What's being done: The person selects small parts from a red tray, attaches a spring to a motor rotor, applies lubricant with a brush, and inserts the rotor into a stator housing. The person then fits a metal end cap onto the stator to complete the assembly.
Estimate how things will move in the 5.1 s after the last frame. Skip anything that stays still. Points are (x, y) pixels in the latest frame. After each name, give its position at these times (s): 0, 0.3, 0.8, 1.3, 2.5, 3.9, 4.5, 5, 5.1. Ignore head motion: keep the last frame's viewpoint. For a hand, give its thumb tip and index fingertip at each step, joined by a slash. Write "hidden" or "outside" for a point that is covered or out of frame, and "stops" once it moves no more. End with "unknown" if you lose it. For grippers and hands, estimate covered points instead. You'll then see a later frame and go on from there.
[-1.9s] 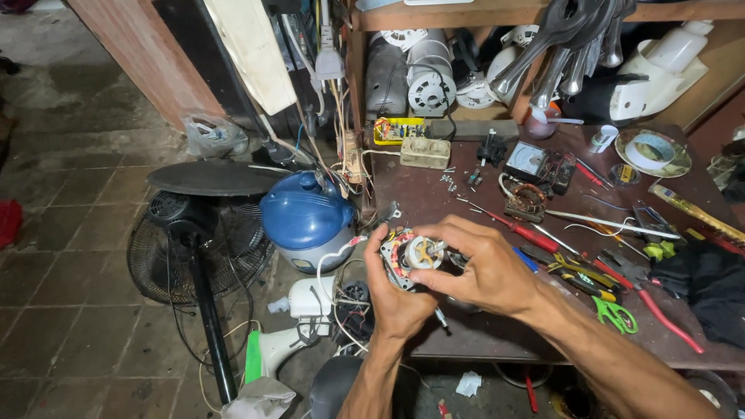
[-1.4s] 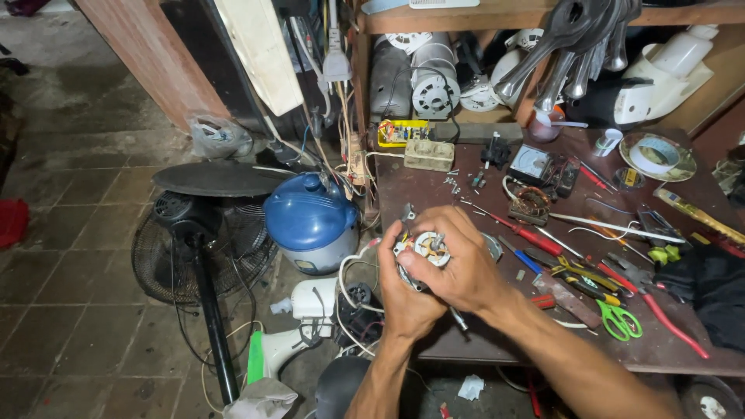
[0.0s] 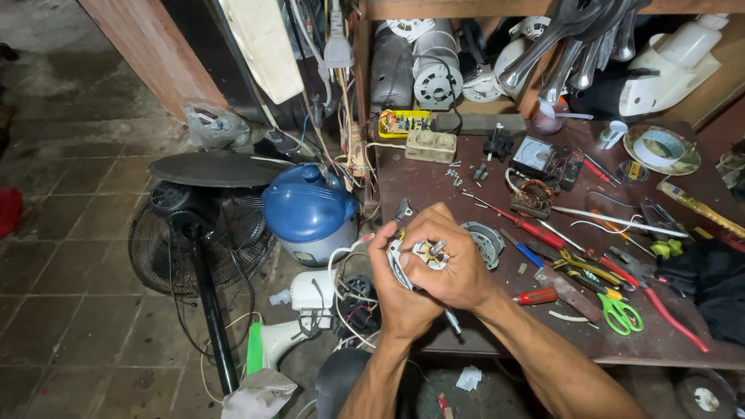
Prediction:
right hand: (398, 256)/(404, 253) (400, 258)/(402, 252) (406, 250)/(409, 247) (397, 258)/(404, 254) (400, 264)/(404, 243) (418, 278)/(409, 242) stops

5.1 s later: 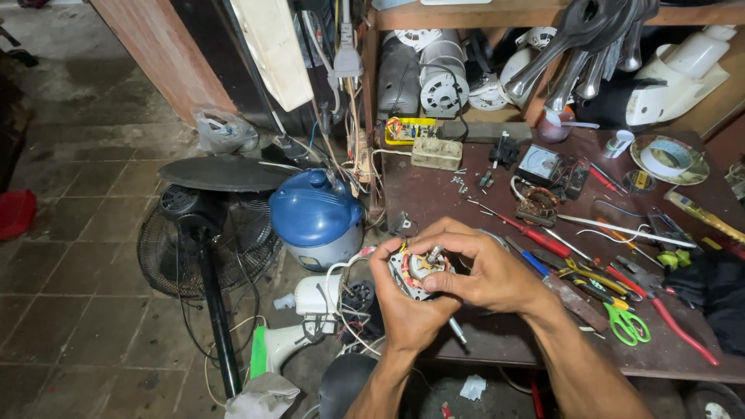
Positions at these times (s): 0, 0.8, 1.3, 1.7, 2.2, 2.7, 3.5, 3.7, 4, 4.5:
metal motor rotor with shaft: (426, 264) (429, 264) (429, 266) (428, 268) (403, 268) (408, 268) (414, 269) (410, 264) (406, 258) (411, 255)
left hand: (451, 288)/(404, 243) (461, 291)/(407, 243) (457, 286)/(406, 243) (459, 286)/(407, 243) (443, 294)/(388, 243) (446, 296)/(395, 244) (450, 296)/(397, 243) (446, 290)/(390, 240) (445, 283)/(387, 240) (387, 276)/(396, 229)
right hand: (424, 283)/(408, 255) (444, 281)/(426, 229) (437, 249)/(433, 235) (434, 251)/(433, 238) (450, 298)/(440, 307) (428, 290)/(422, 286) (443, 294)/(433, 292) (448, 293)/(453, 282) (468, 286)/(502, 227) (455, 281)/(443, 271)

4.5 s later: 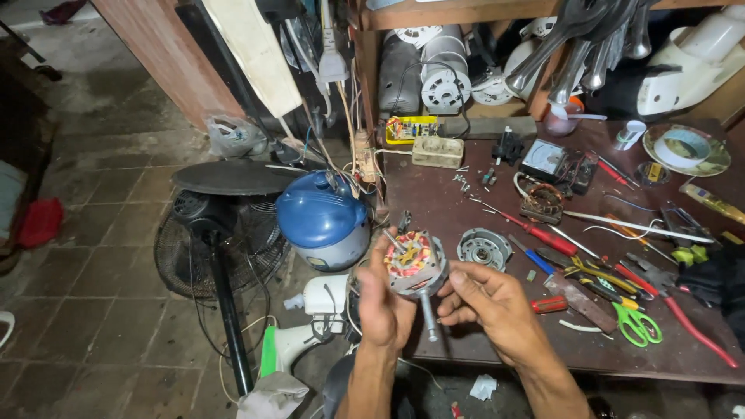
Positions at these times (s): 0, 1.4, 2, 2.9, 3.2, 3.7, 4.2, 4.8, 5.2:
metal motor rotor with shaft: (406, 255) (458, 306) (431, 269) (421, 286) (421, 284) (413, 277) (411, 259) (423, 252) (431, 261)
stator housing with red windings and wires: (414, 264) (456, 292) (432, 273) (427, 288) (427, 287) (420, 281) (416, 263) (426, 256) (429, 263)
round gray metal end cap: (483, 251) (483, 251) (483, 251) (483, 251) (483, 251) (483, 251) (485, 251) (516, 256) (517, 254)
left hand: (381, 276)/(393, 229) (415, 288)/(412, 315) (391, 260)/(430, 265) (387, 267)/(423, 292) (393, 266)/(420, 291) (394, 267)/(420, 284) (381, 253)/(419, 256) (391, 251)/(428, 243) (394, 253)/(428, 246)
right hand: (454, 280)/(442, 270) (489, 311)/(483, 265) (457, 274)/(445, 264) (450, 297)/(457, 298) (446, 298)/(443, 296) (453, 301)/(458, 299) (470, 277)/(508, 226) (512, 290)/(533, 234) (525, 283)/(526, 220)

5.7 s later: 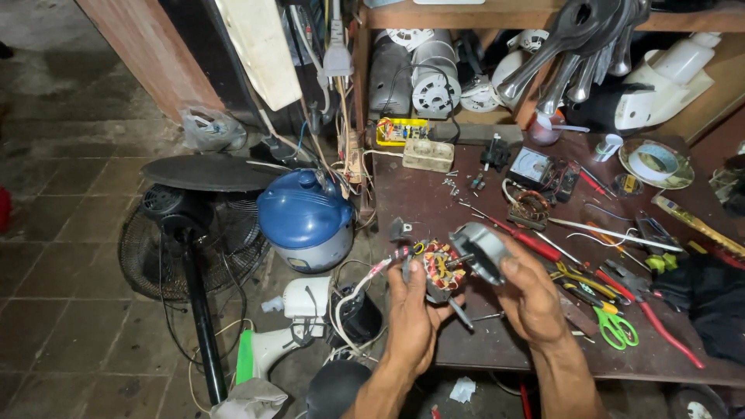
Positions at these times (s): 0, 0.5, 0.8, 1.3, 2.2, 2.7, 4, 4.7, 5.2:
stator housing with red windings and wires: (435, 269) (430, 271) (426, 271) (427, 272) (433, 267) (441, 267) (458, 274) (458, 272) (443, 276)
round gray metal end cap: (481, 251) (462, 265) (454, 270) (455, 277) (456, 285) (452, 290) (435, 282) (442, 288) (412, 280)
left hand: (414, 263)/(418, 256) (412, 262)/(422, 261) (408, 263)/(423, 251) (408, 265)/(428, 257) (452, 292)/(436, 263) (443, 285)/(447, 269) (415, 265)/(448, 256) (421, 274)/(445, 261) (383, 259)/(438, 253)
right hand: (501, 263)/(474, 230) (455, 292)/(468, 230) (444, 303)/(458, 240) (444, 313)/(467, 250) (449, 335)/(474, 254) (466, 285)/(457, 262) (447, 299)/(469, 256) (455, 304)/(471, 263) (476, 286)/(470, 256)

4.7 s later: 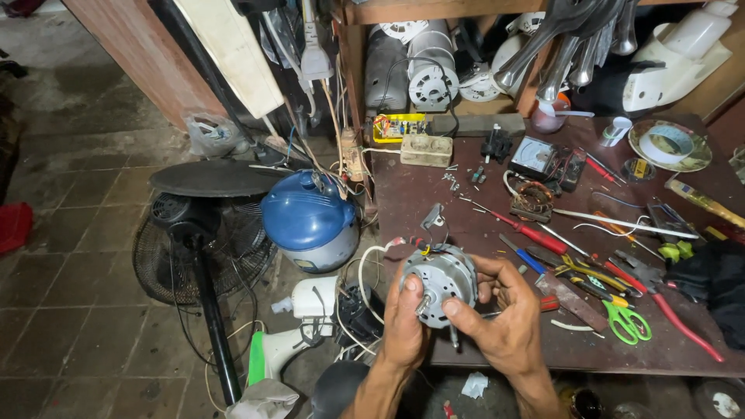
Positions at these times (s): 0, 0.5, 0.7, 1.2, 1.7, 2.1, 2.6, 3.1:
stator housing with red windings and wires: (452, 272) (437, 277) (432, 274) (436, 277) (450, 279) (452, 280) (430, 277) (442, 270)
round gray metal end cap: (434, 291) (404, 283) (399, 278) (402, 280) (421, 291) (425, 292) (399, 279) (414, 279)
left hand: (412, 278)/(439, 262) (375, 262)/(433, 253) (374, 258)/(424, 247) (377, 258)/(429, 251) (390, 271)/(441, 260) (394, 274)/(447, 267) (378, 264)/(445, 263) (395, 262)/(434, 251)
right hand: (449, 306)/(466, 262) (470, 287)/(464, 256) (483, 280)/(468, 257) (483, 273)/(472, 264) (431, 316)/(460, 275) (435, 315)/(463, 286) (389, 303)/(451, 281) (427, 300)/(470, 246)

